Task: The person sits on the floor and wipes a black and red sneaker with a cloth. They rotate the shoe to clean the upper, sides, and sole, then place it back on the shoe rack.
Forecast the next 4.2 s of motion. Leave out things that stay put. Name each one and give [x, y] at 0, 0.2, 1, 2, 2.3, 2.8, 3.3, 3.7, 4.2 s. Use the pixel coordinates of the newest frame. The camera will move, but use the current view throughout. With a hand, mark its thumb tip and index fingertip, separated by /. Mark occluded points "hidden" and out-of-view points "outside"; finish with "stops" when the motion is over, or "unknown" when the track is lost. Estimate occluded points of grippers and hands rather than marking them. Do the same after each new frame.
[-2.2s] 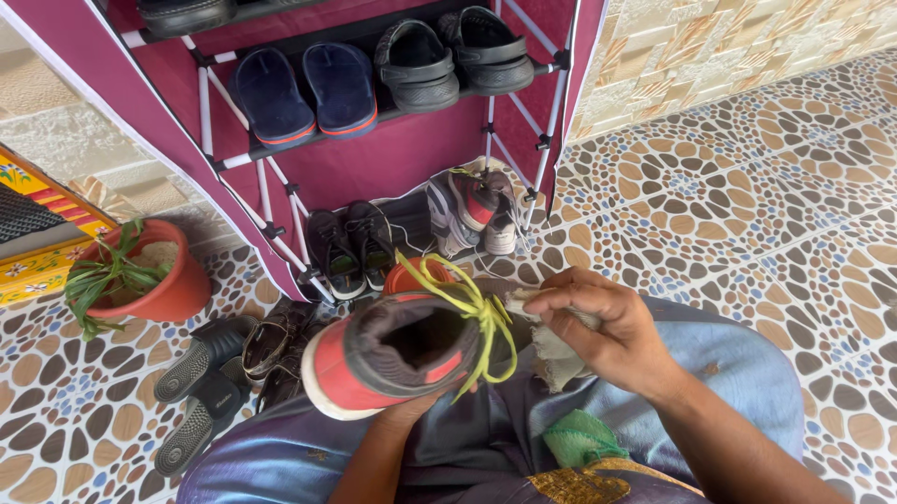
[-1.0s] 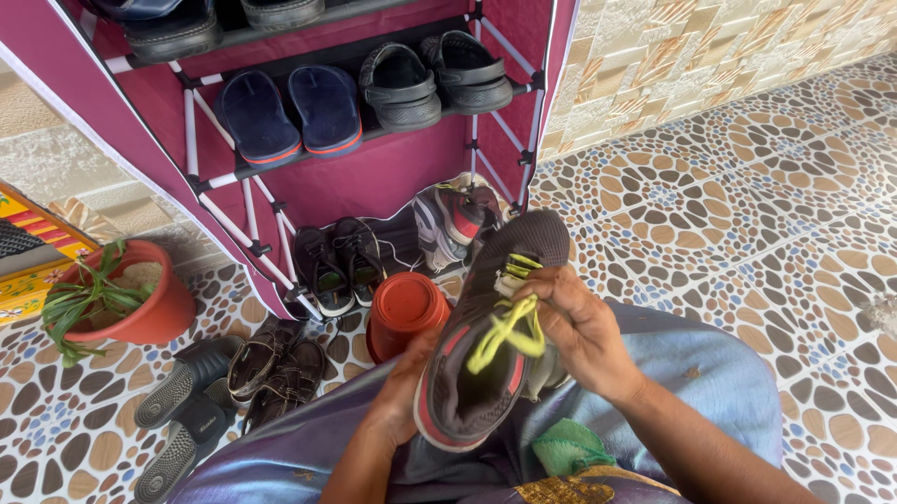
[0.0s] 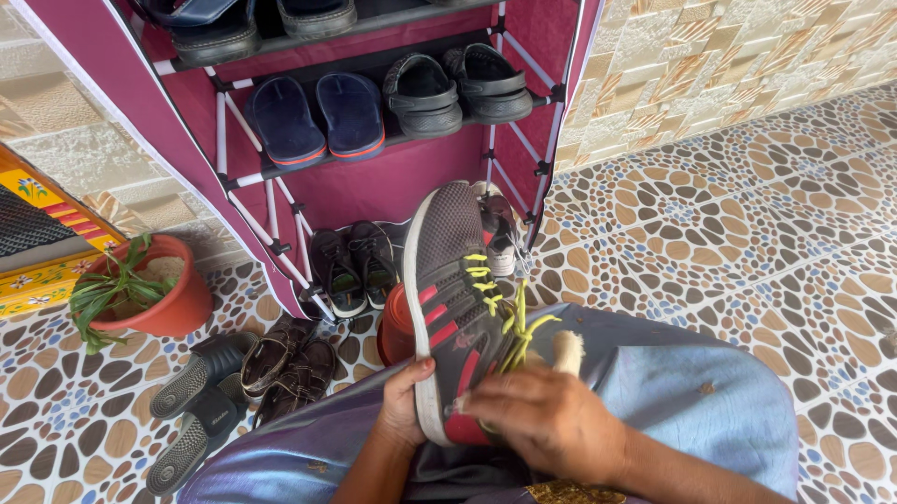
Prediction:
black and red sneaker with yellow laces: [451, 311] [461, 315] [472, 348] [449, 342] [446, 315] [440, 297] [469, 280] [484, 283] [487, 280]
grey-beige wiping cloth: [563, 357] [548, 341] [544, 360] [532, 371] [525, 376] [511, 370] [566, 326] [550, 350] [518, 370]
left hand: [427, 361]/[464, 348] [430, 365]/[464, 350] [448, 337]/[479, 340] [422, 344]/[459, 333] [410, 327]/[442, 312] [393, 330]/[438, 313] [426, 346]/[458, 324] [446, 360]/[447, 313] [467, 369]/[451, 315]
right hand: [500, 413]/[471, 398] [525, 330]/[514, 313] [520, 342]/[512, 325] [523, 335]/[518, 319] [514, 360]/[515, 355] [503, 357]/[499, 343] [563, 289]/[560, 269] [505, 409]/[478, 404] [513, 369]/[482, 347]

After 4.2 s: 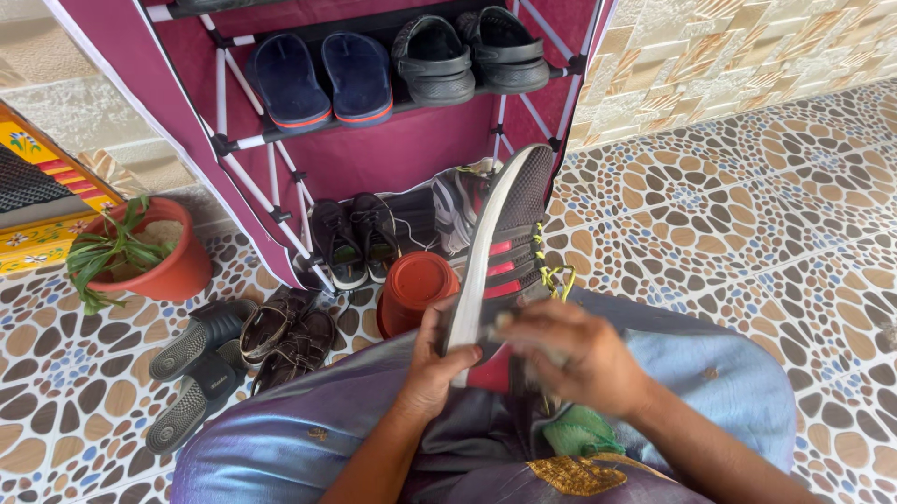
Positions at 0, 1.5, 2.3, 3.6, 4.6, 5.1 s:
black and red sneaker with yellow laces: [499, 263] [497, 244] [488, 242] [431, 265] [435, 269] [451, 281]
grey-beige wiping cloth: [533, 357] [532, 325] [531, 317] [514, 348] [517, 353] [525, 366]
left hand: [476, 353]/[461, 298] [497, 370]/[463, 288] [500, 365]/[461, 285] [457, 332]/[427, 284] [426, 317]/[431, 284] [436, 321]/[450, 290]
right hand: [526, 356]/[497, 333] [510, 319]/[518, 306] [516, 300]/[530, 291] [492, 334]/[482, 317] [505, 355]/[494, 337] [504, 344]/[492, 322]

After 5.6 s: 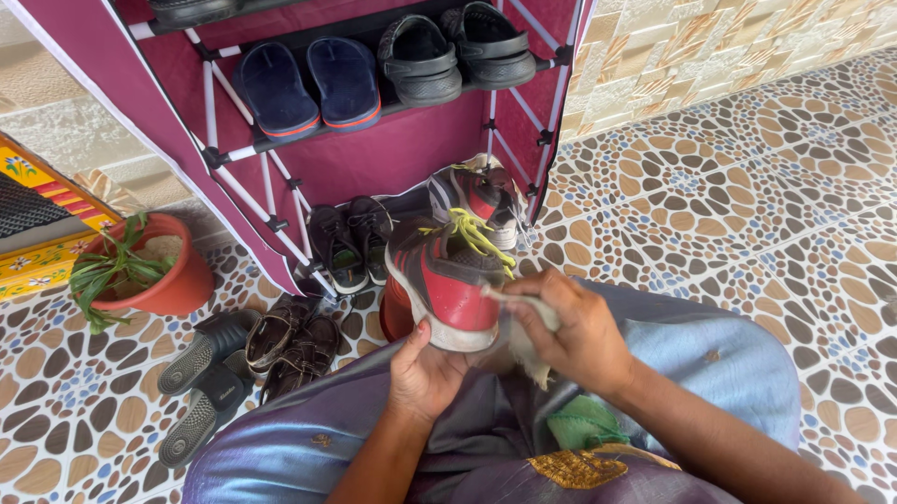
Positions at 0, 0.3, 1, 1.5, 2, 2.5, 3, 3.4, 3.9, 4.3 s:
black and red sneaker with yellow laces: [448, 277] [454, 280] [490, 297] [506, 293] [484, 288] [474, 267] stops
grey-beige wiping cloth: [527, 333] [501, 375] [548, 333] [528, 343] [510, 334] [501, 314] stops
left hand: [419, 324]/[449, 293] [406, 315]/[456, 289] [435, 307]/[481, 304] [475, 322]/[458, 303] [438, 299]/[455, 289] [414, 300]/[455, 287] [413, 306]/[451, 287] stops
right hand: [510, 314]/[504, 293] [486, 373]/[468, 361] [513, 317]/[508, 273] [493, 343]/[478, 301] [486, 350]/[484, 336] [496, 355]/[478, 333] [490, 357]/[492, 334] stops

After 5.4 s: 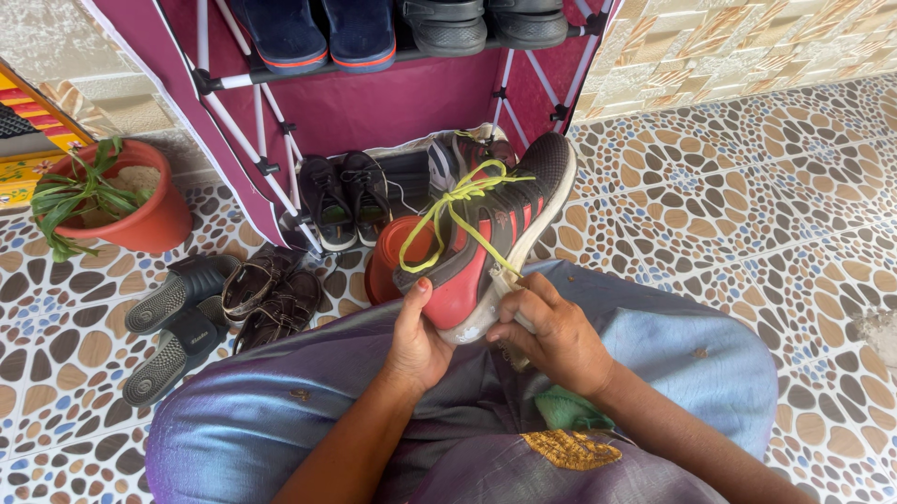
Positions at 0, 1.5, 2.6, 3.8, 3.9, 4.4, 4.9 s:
black and red sneaker with yellow laces: [491, 235] [495, 224] [463, 237] [494, 251] [508, 248] [508, 245] [509, 239]
grey-beige wiping cloth: [512, 305] [532, 320] [534, 312] [560, 307] [568, 297] [542, 312] [540, 307]
left hand: [419, 280]/[459, 266] [450, 313]/[438, 255] [396, 281]/[462, 268] [427, 305]/[473, 291] [430, 308]/[469, 292] [439, 323]/[464, 276] [438, 326]/[460, 274]
right hand: [490, 336]/[509, 317] [545, 274]/[526, 265] [516, 288]/[511, 272] [542, 272]/[539, 250] [555, 257]/[565, 230] [524, 288]/[522, 265] [525, 317]/[528, 284]

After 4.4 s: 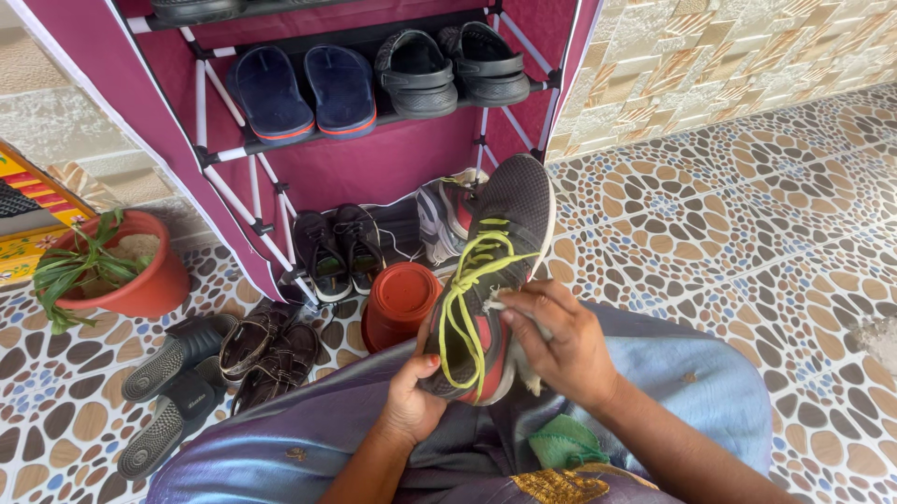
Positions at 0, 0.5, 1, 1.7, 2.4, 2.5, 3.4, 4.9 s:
black and red sneaker with yellow laces: [491, 277] [491, 271] [495, 274] [476, 278] [495, 283] [494, 282] [500, 313] [470, 338]
grey-beige wiping cloth: [524, 340] [523, 335] [541, 339] [560, 324] [536, 327] [557, 316] [598, 305] [527, 356]
left hand: [429, 357]/[452, 309] [429, 361]/[448, 308] [462, 392]/[427, 295] [468, 374]/[431, 298] [467, 380]/[436, 296] [467, 379]/[436, 295] [468, 387]/[436, 312] [484, 356]/[456, 312]
right hand: [506, 318]/[502, 297] [509, 346]/[509, 315] [534, 319]/[531, 298] [549, 301]/[546, 272] [524, 332]/[515, 310] [543, 303]/[541, 282] [625, 260]/[624, 239] [517, 332]/[503, 320]

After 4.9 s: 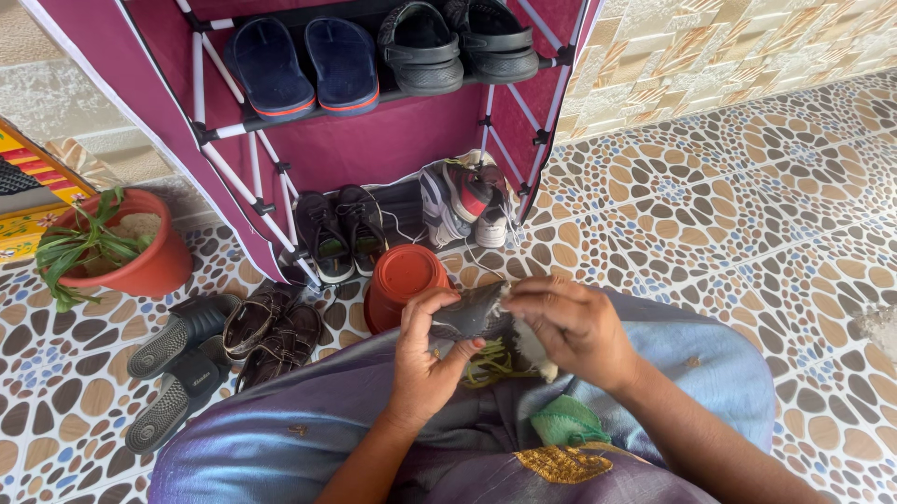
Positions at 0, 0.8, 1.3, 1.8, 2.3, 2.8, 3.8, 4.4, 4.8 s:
black and red sneaker with yellow laces: [472, 322] [466, 321] [468, 315] [466, 317] [461, 316] [471, 317] [443, 321] [446, 332] [441, 336]
grey-beige wiping cloth: [530, 340] [522, 342] [530, 325] [522, 334] [531, 334] [532, 323] [520, 340] [555, 331] [573, 311]
left hand: [487, 340]/[458, 295] [492, 349]/[461, 299] [483, 343]/[453, 295] [494, 353]/[467, 308] [488, 351]/[455, 305] [459, 353]/[411, 282] [491, 354]/[483, 319] [408, 325]/[452, 315] [399, 328]/[440, 311]
right hand: [520, 316]/[506, 303] [511, 322]/[499, 307] [523, 294]/[519, 278] [505, 304]/[504, 291] [521, 294]/[516, 280] [501, 355]/[497, 285] [507, 336]/[510, 319] [529, 291]/[528, 273] [584, 261]/[570, 251]

